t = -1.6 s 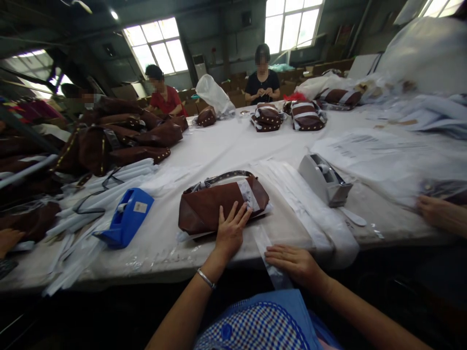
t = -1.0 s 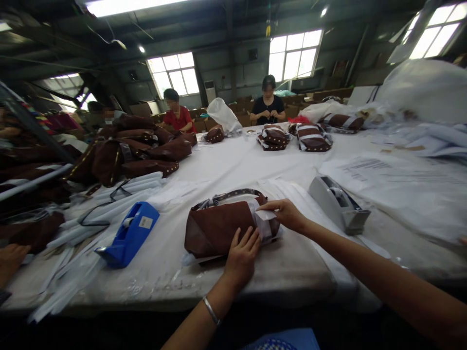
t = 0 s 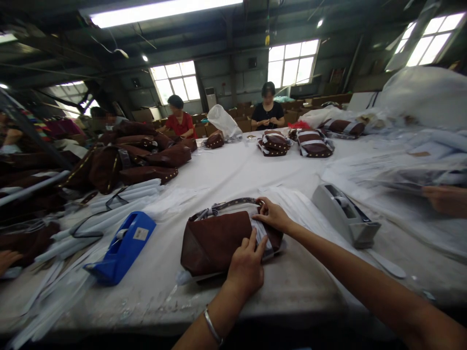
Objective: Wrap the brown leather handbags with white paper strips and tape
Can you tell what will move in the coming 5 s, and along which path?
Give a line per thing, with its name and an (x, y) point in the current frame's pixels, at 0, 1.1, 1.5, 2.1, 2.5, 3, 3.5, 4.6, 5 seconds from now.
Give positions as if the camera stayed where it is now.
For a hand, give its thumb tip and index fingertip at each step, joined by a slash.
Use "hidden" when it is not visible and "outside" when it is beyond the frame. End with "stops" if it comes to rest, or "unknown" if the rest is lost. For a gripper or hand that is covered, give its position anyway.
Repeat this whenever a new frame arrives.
white paper strip: (261, 236) (262, 234) (262, 233) (262, 231) (259, 228) (257, 229) (257, 226) (258, 232) (255, 224)
piece of clear tape: hidden hidden (379, 226) (395, 250) (301, 233) (253, 220) (253, 222) hidden hidden
left hand: (256, 265)/(266, 236) (255, 261)/(263, 228) (255, 261)/(263, 229) (255, 261)/(262, 231) (255, 262)/(261, 230) (255, 265)/(260, 230) (256, 267)/(260, 230) (256, 265)/(260, 231) (245, 267)/(255, 250)
right hand: (253, 217)/(256, 203) (349, 209)/(351, 214) (391, 217)/(379, 220) (412, 248)/(391, 243) (305, 236)/(300, 234) (250, 216)/(255, 212) (249, 216)/(251, 208) unknown

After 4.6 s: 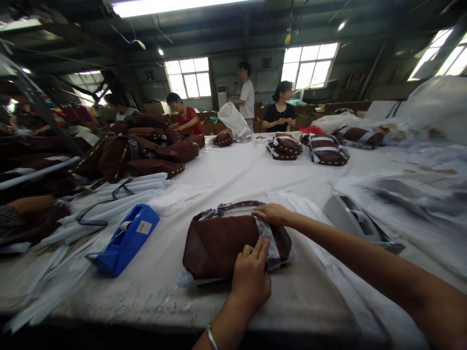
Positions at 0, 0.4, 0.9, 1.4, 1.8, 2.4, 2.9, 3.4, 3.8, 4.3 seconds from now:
brown leather handbag: (233, 244) (233, 244) (235, 245) (225, 232) (226, 237) stops
white paper strip: (268, 240) (265, 231) (261, 227) stops
white paper strip: hidden hidden hidden hidden hidden hidden hidden hidden (355, 277) (344, 265)
left hand: (262, 275)/(268, 239) (250, 276)/(262, 259) (212, 279)/(225, 260) (209, 275)/(210, 253) (207, 274)/(217, 253) stops

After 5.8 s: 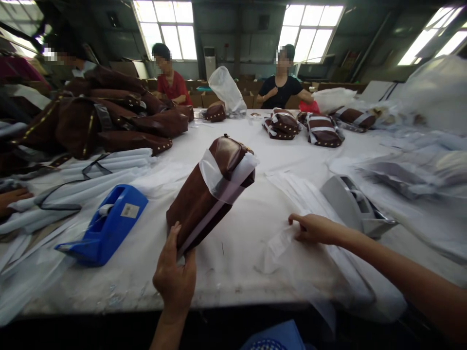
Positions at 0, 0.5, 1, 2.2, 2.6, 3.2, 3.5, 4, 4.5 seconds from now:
brown leather handbag: (210, 194) (207, 189) (198, 187) (243, 256) (244, 258) (261, 266) (263, 265) (276, 256) (280, 254)
white paper strip: (277, 248) (261, 235) (255, 256) (268, 274) (268, 283) (230, 197) (242, 212) (247, 252) (244, 241)
left hand: (193, 241)/(176, 226) (191, 238)/(174, 223) (183, 226)/(164, 213) (243, 271)/(256, 257) (246, 271)/(256, 258) (243, 275)/(260, 259) (244, 274)/(260, 258) (236, 273)/(239, 261) (233, 277)/(256, 255)
right hand: (298, 236)/(291, 228) (237, 189)/(232, 180) (231, 240)/(227, 218) (222, 206)/(222, 199) (215, 201)/(219, 200) (226, 210)/(219, 189) (247, 221)/(240, 225) (262, 304)/(244, 304) (279, 294)/(269, 278)

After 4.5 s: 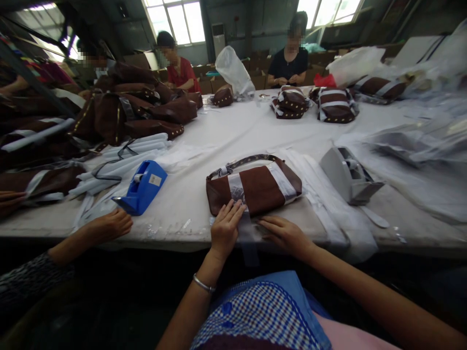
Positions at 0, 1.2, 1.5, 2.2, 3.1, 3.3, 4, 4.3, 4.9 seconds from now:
brown leather handbag: (253, 188) (251, 170) (252, 178) (252, 191) stops
white paper strip: (239, 197) (235, 195) (237, 187) (241, 193) stops
left hand: (230, 222)/(247, 205) (230, 190)/(235, 171) (232, 203)/(242, 186) (238, 214)/(246, 203) (241, 215)/(247, 208) (239, 216)/(245, 207) (247, 218)/(254, 213) (241, 216)/(249, 209) (238, 216)/(249, 208)
right hand: (265, 234)/(258, 223) (247, 206)/(244, 207) (249, 236)/(247, 241) (229, 173)/(230, 177) (197, 172)/(209, 184) (208, 166)/(219, 175) (215, 172)/(226, 180) (220, 177)/(225, 180) (268, 223)/(261, 221)

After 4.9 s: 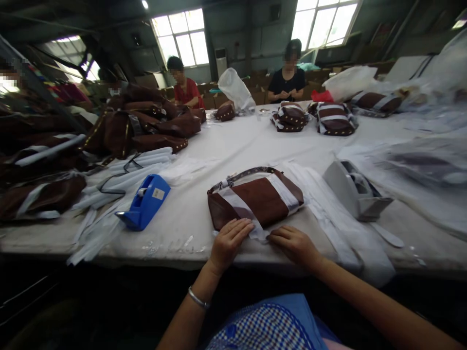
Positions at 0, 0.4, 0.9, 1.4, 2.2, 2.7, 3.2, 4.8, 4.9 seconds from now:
white paper strip: (242, 209) (237, 211) (232, 211) (233, 211) (235, 209) (233, 210) (234, 211) (232, 206) (231, 206)
left hand: (243, 233)/(254, 225) (237, 234)/(245, 225) (233, 237)/(240, 227) (233, 236)/(240, 225) (233, 234)/(242, 224) (234, 240)/(242, 231) (234, 242)/(240, 234) (236, 232)/(241, 215) (237, 232)/(241, 215)
right hand: (274, 241)/(267, 239) (260, 274)/(252, 274) (259, 290)/(245, 265) (256, 273)/(242, 272) (267, 294)/(254, 284) (258, 248)/(243, 247) (238, 212)/(229, 212) unknown

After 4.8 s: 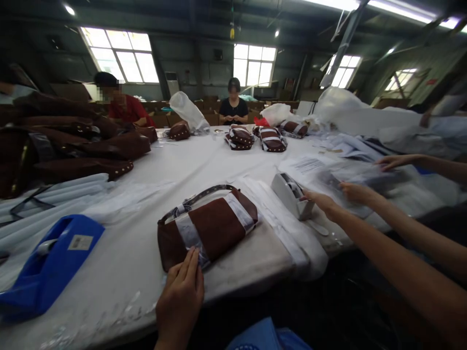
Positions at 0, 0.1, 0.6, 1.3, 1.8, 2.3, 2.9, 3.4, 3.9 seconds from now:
brown leather handbag: (208, 227) (208, 227) (208, 227) (208, 227) (208, 227) (208, 227) (208, 227) (212, 223) (215, 218)
piece of clear tape: hidden hidden (316, 206) (332, 217) (230, 233) (189, 236) hidden hidden hidden

